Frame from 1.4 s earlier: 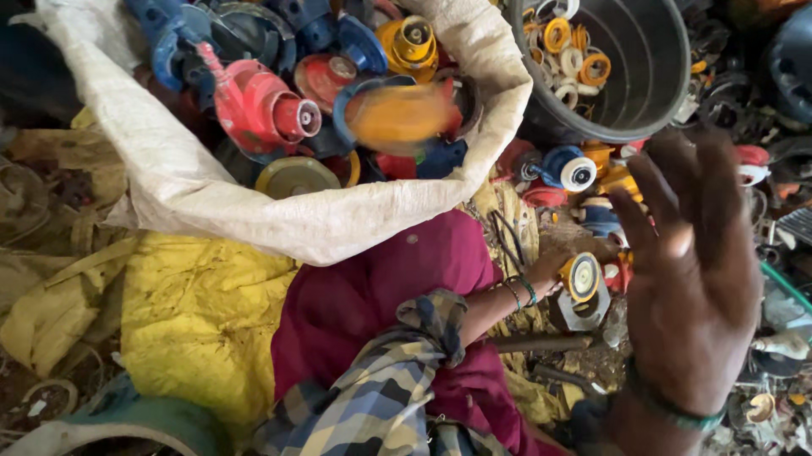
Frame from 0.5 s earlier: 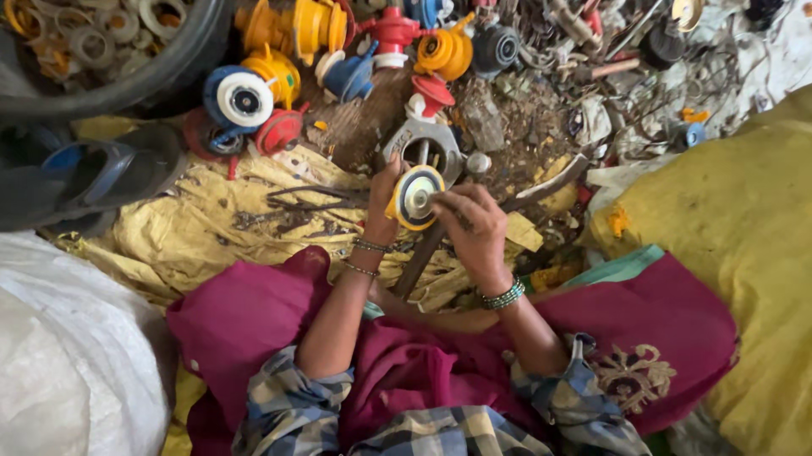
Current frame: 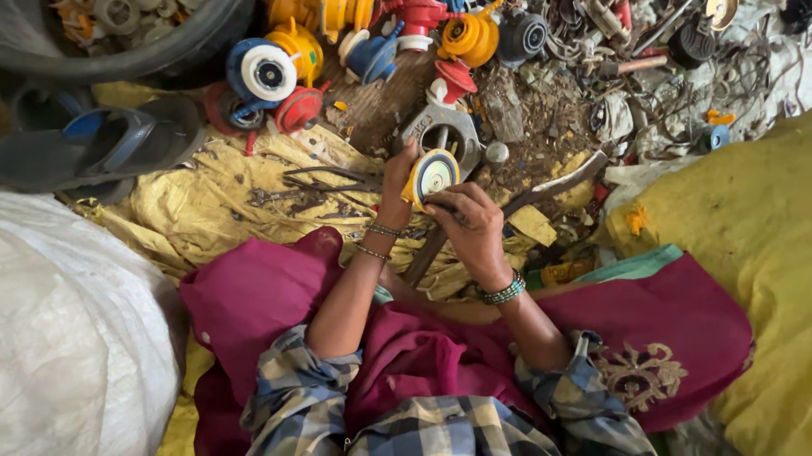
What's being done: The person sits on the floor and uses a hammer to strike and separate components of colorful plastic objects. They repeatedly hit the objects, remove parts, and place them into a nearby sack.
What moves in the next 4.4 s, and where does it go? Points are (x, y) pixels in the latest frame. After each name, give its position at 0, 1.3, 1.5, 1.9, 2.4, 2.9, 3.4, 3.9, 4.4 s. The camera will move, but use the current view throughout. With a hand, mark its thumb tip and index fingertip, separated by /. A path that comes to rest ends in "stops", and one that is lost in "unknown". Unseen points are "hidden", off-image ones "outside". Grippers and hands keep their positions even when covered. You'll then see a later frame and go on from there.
left hand: (412, 144)/(421, 168) (425, 168)/(429, 148) (416, 145)/(448, 169) (417, 138)/(431, 171) (400, 145)/(416, 165) (404, 150)/(419, 168) (401, 148)/(410, 165) (400, 151)/(411, 166) (385, 144)/(408, 165)
right hand: (428, 209)/(431, 195) (438, 198)/(453, 161) (444, 191)/(459, 156) (459, 185)/(470, 164) (448, 195)/(455, 168) (450, 187)/(451, 179) (447, 190)/(450, 168) (445, 188)/(444, 177) (440, 190)/(450, 167)

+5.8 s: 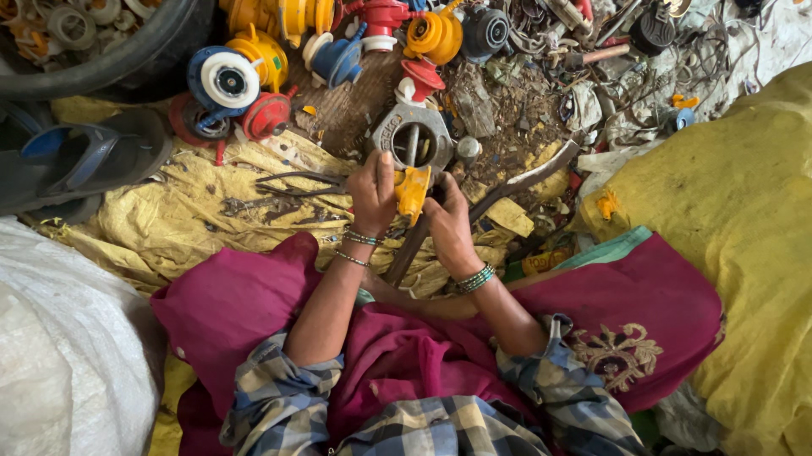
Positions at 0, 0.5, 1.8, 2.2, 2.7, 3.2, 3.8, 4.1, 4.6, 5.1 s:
yellow gas regulator body: (411, 193) (406, 190) (412, 192) (400, 187) (398, 183) (383, 174) (388, 179) (394, 179) (390, 176) (386, 180)
white disc with black rubber diaphragm: hidden hidden hidden (412, 187) (405, 183) (388, 172) (395, 178) (400, 179) (397, 174) (392, 179)
left hand: (386, 154)/(391, 169) (378, 153)/(386, 168) (383, 154)/(387, 169) (372, 144)/(389, 163) (371, 139)/(387, 163) (364, 145)/(381, 142) (380, 153)/(378, 138) (366, 142)/(382, 166) (367, 138)/(378, 160) (357, 141)/(378, 163)
right hand: (422, 197)/(421, 174) (417, 208)/(422, 175) (422, 192)/(420, 177) (422, 183)/(417, 181) (422, 183)/(419, 180) (407, 192)/(412, 184) (415, 193)/(420, 182) (426, 190)/(431, 187) (423, 185)/(416, 180) (411, 195)/(415, 193)

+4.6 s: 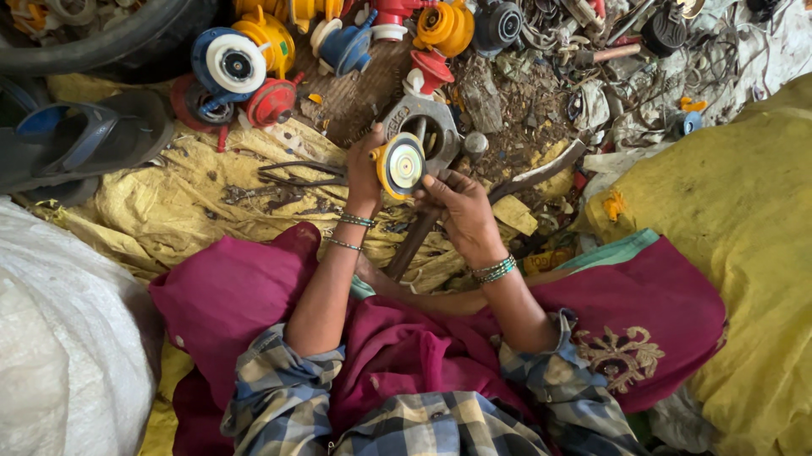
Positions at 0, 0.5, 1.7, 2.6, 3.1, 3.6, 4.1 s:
yellow gas regulator body: (397, 167) (393, 172) (415, 168) (395, 173) (413, 165) stops
white disc with black rubber diaphragm: (405, 166) (399, 171) (423, 161) (400, 172) (420, 158) (419, 156) (423, 162)
left hand: (375, 128)/(385, 151) (364, 131)/(385, 154) (411, 164)/(418, 176) (379, 138)/(399, 153) (403, 157)/(413, 163) (403, 151)/(414, 167) (408, 160)/(419, 165)
right hand: (431, 178)/(424, 172) (419, 188)/(422, 186) (434, 178)/(442, 168) (423, 195)/(425, 188) (439, 176)/(442, 167) (439, 180)/(430, 173) (424, 181)/(438, 165)

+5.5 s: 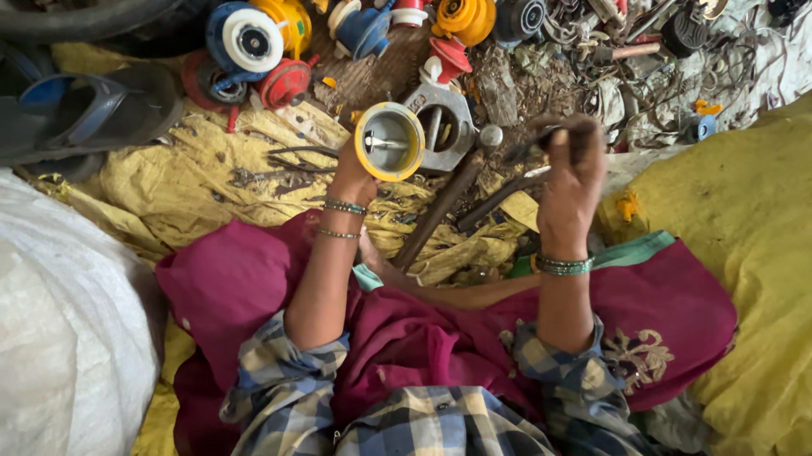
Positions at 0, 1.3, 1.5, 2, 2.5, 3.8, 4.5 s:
yellow gas regulator body: (388, 142) (375, 93) (370, 95) (443, 187) (455, 189) (466, 121) hidden
left hand: (373, 122)/(388, 122) (364, 85)/(379, 91) (388, 99)/(393, 91) (432, 164)/(425, 153) (356, 131)/(361, 133) (347, 78)/(375, 100) outside
right hand: (555, 135)/(555, 126) (424, 94)/(428, 16) (485, 175)/(486, 145) (468, 167)/(438, 155) (494, 167)/(446, 157) (482, 90)/(467, 81) outside

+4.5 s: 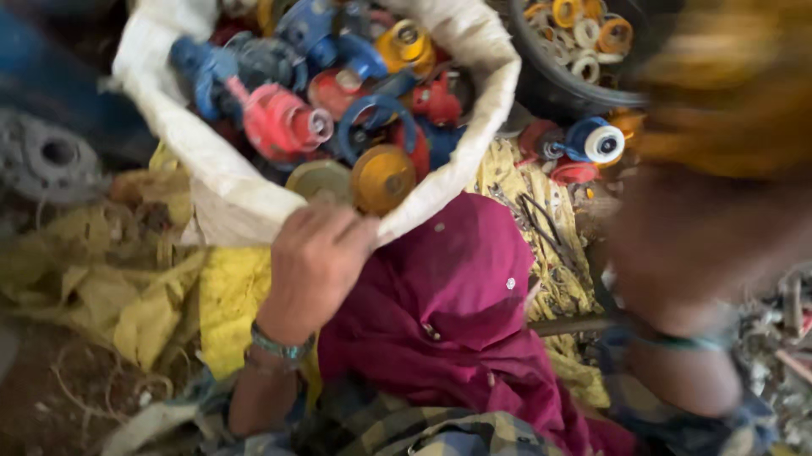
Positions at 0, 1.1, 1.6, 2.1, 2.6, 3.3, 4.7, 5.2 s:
dark blue-grey gas regulator: (741, 280) (741, 280) (741, 280) (741, 280) (741, 280) (741, 280) (741, 280) (752, 293)
right hand: (651, 150)/(674, 82) outside (764, 381)/(786, 371) (660, 341)/(665, 333) (633, 347)/(641, 334) (623, 350)/(632, 336) (673, 311)/(722, 295) (721, 299)/(776, 298)

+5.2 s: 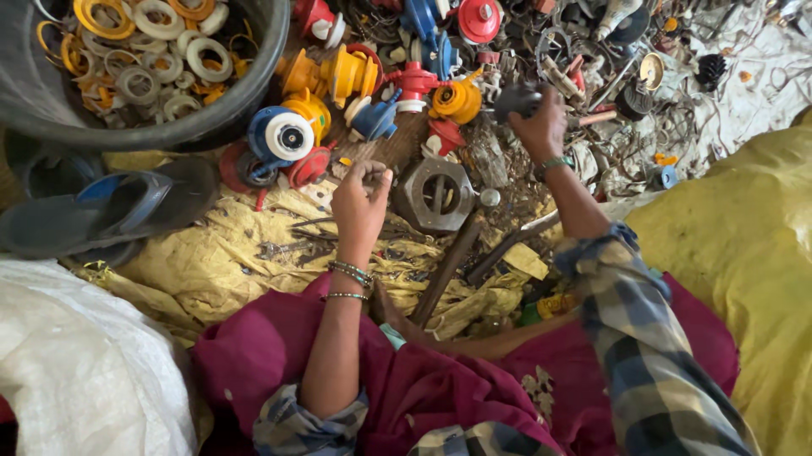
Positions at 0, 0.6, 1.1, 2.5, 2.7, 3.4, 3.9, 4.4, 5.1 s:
dark blue-grey gas regulator: (516, 103) (502, 171) (503, 167) (395, 198) (391, 202) (400, 204) (401, 201) (405, 198) (403, 193)
hammer with wooden handle: (453, 258) (453, 258) (453, 258) (453, 258) (453, 258) (455, 262) (481, 256) (489, 260) (468, 252)
left hand: (390, 172)/(380, 170) (397, 190)/(389, 188) (407, 195)/(399, 193) (397, 174)/(375, 167) (395, 186)/(380, 174) (421, 231)/(379, 175) (423, 231)/(394, 213) (425, 233)/(395, 204) (426, 227)/(394, 196)
right hand: (509, 112)/(538, 76) (509, 153)/(518, 130) (480, 182)/(500, 144) (471, 263)/(472, 253) (455, 258)/(457, 254) (434, 251)/(457, 244) (460, 237)/(463, 240) (473, 269)/(479, 259) (464, 256)/(468, 250)

